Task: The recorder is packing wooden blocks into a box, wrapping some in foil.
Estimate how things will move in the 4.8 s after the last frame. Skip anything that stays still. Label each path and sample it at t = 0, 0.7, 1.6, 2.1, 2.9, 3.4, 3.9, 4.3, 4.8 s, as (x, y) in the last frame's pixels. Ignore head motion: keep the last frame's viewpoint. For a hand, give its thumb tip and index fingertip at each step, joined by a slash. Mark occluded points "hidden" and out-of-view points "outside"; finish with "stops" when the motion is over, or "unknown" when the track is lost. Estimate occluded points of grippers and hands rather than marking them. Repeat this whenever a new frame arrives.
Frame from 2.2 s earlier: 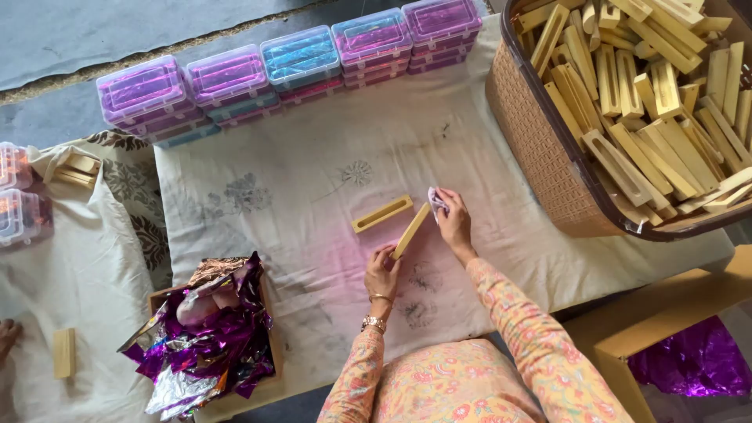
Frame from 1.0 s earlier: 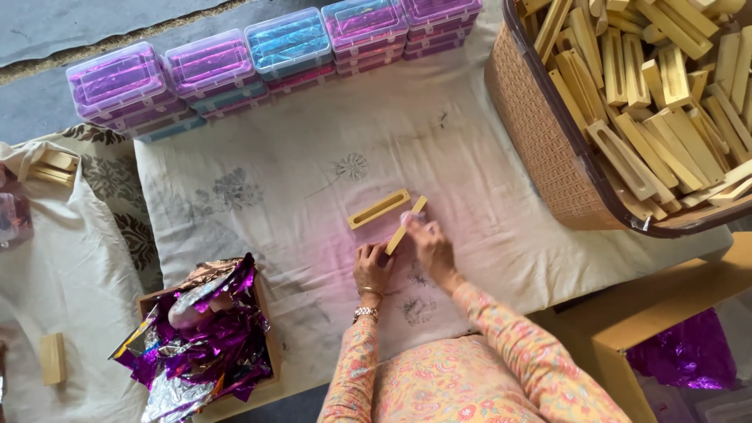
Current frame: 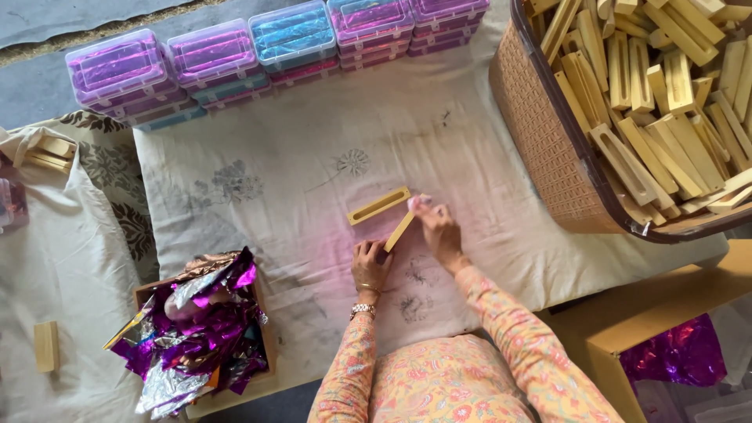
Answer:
small pink-white cloth: (418, 203) (422, 198) (394, 241) (393, 244) (404, 240) (391, 242) (398, 231) (433, 199) (423, 209)
left hand: (391, 252)/(384, 242) (390, 252)/(384, 241) (389, 254)/(382, 243) (389, 254)/(381, 243) (395, 254)/(387, 235) (391, 250)/(373, 228) (395, 254)/(377, 230) stops
right hand: (426, 217)/(411, 200) (426, 214)/(415, 196) (407, 255)/(390, 241) (405, 259)/(387, 242) (414, 259)/(396, 241) (397, 259)/(382, 242) (411, 247)/(396, 230) (439, 214)/(425, 198) (434, 228)/(414, 211)

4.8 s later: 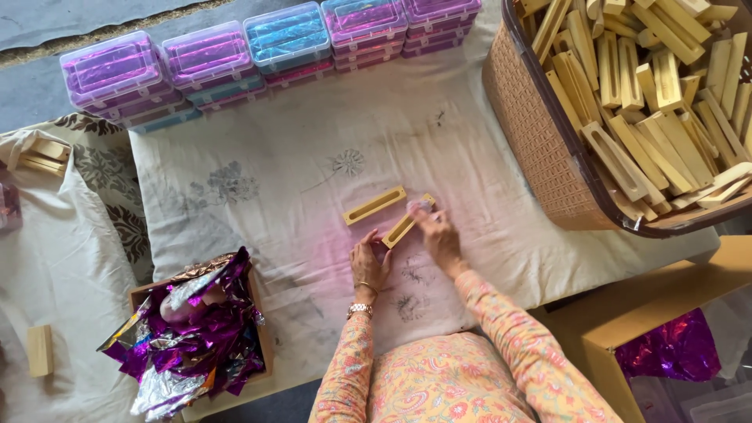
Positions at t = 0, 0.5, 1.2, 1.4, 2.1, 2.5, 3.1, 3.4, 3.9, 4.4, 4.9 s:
small pink-white cloth: (418, 207) (392, 238) (412, 215) (432, 196) (427, 198) (409, 222) (414, 215) (404, 221) (428, 196) (397, 236) (393, 237)
right hand: (429, 226)/(410, 209) (403, 253)/(387, 237) (422, 233)/(403, 212) (436, 214)/(419, 195) (430, 214)/(421, 197) (421, 238)/(400, 218) (427, 234)/(405, 213) (411, 241)/(395, 220) (427, 209)/(419, 194) (412, 253)/(387, 238) (406, 252)/(387, 234)

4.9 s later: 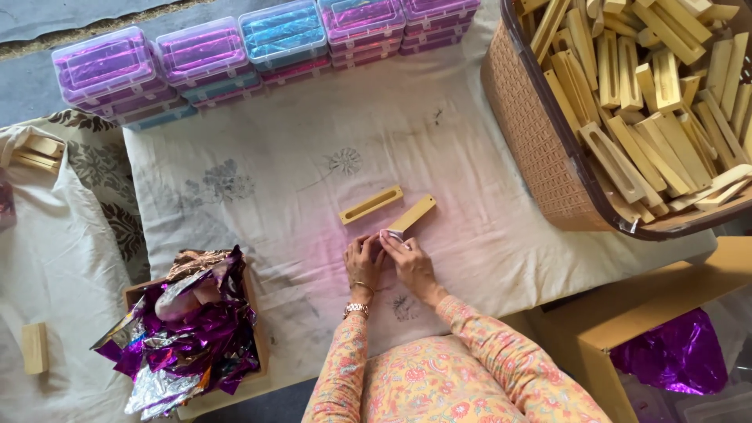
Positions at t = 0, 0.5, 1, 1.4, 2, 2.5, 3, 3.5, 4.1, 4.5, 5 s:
small pink-white cloth: (390, 237) (398, 232) (418, 214) (431, 206) (409, 224) (399, 239) (393, 239) (442, 198) (431, 212) (395, 235) (394, 241)
right hand: (402, 252)/(383, 234) (411, 247)/(392, 225) (420, 231)/(406, 211) (435, 222)/(418, 203) (419, 241)/(399, 224) (410, 255)/(389, 238) (400, 259)/(384, 237) (445, 211)/(437, 192) (434, 229)/(419, 212) (406, 251)/(388, 233) (401, 262)/(387, 243)

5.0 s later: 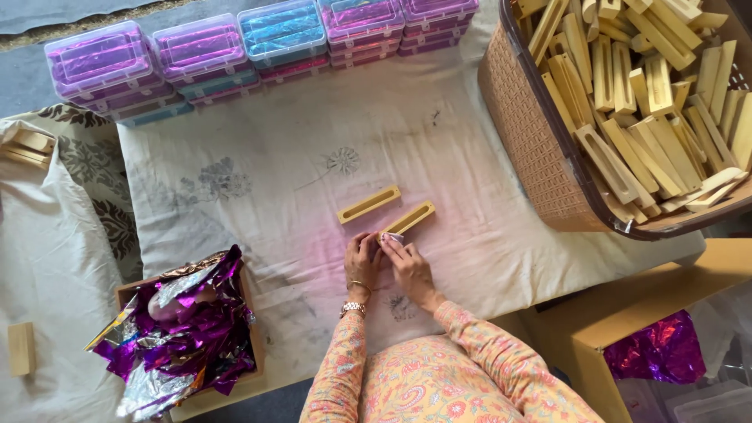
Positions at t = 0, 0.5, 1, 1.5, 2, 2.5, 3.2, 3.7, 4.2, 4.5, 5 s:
small pink-white cloth: (390, 239) (397, 236) (402, 222) (414, 213) (424, 203) (425, 212) (395, 230) (409, 226) (394, 237) (427, 216) (422, 210)
right hand: (397, 259)/(383, 241) (406, 252)/(391, 235) (409, 241)/(399, 220) (415, 230)/(404, 210) (429, 220)/(417, 199) (426, 224)/(416, 211) (406, 246)/(386, 227) (407, 234)/(404, 229) (395, 245)/(389, 238) (423, 226)/(418, 219) (429, 229)/(411, 208)

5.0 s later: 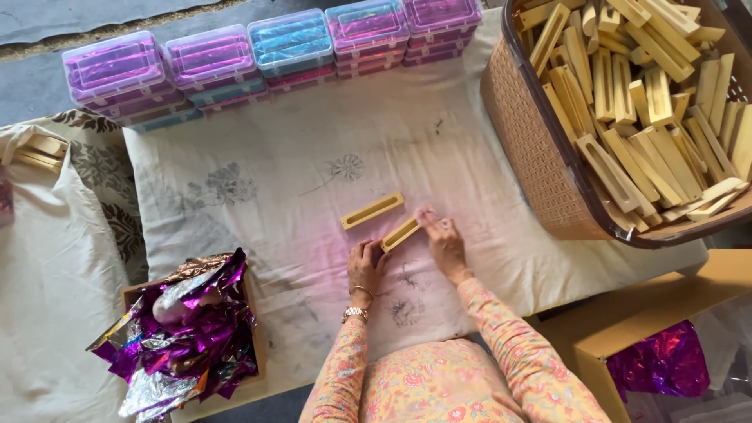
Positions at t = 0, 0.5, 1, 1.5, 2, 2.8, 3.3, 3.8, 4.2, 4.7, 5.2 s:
slotted wooden block: (407, 230) (411, 232) (321, 225) stops
slotted wooden block: (372, 211) (372, 211) (372, 211) (385, 210) (411, 227) stops
small pink-white cloth: (425, 214) (454, 218) (453, 216) (454, 216) (429, 215) (394, 245) (390, 239) (419, 219) (430, 210) (405, 231) (392, 241)
left hand: (389, 254)/(377, 240) (389, 256)/(379, 242) (318, 256)/(300, 251) (358, 230)/(359, 220) (393, 253)/(384, 236) (391, 253)/(384, 237) (388, 257)/(381, 241) (393, 255)/(383, 240) (391, 255)/(382, 240) stops
right hand: (433, 233)/(415, 212) (456, 228)/(450, 212) (455, 228)/(450, 211) (456, 229)/(450, 211) (430, 219)/(426, 212) (398, 253)/(393, 241) (403, 245)/(393, 233) (424, 236)/(411, 221) (437, 226)/(420, 210) (420, 248)/(398, 231) (399, 258)/(384, 243)

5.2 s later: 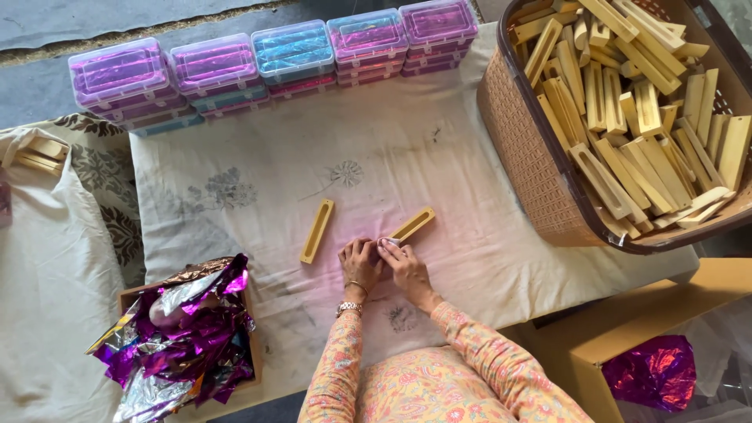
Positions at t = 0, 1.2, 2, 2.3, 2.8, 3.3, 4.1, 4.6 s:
small pink-white cloth: (388, 243) (403, 238) (391, 243) (430, 214) (424, 224) (391, 245) (414, 230) (429, 221)
right hand: (394, 261)/(380, 246) (401, 245)/(400, 239) (402, 261)/(387, 241) (434, 229)/(423, 211) (428, 233)/(417, 228) (396, 251)/(391, 241) (423, 250)/(405, 228) (425, 226)/(423, 223)

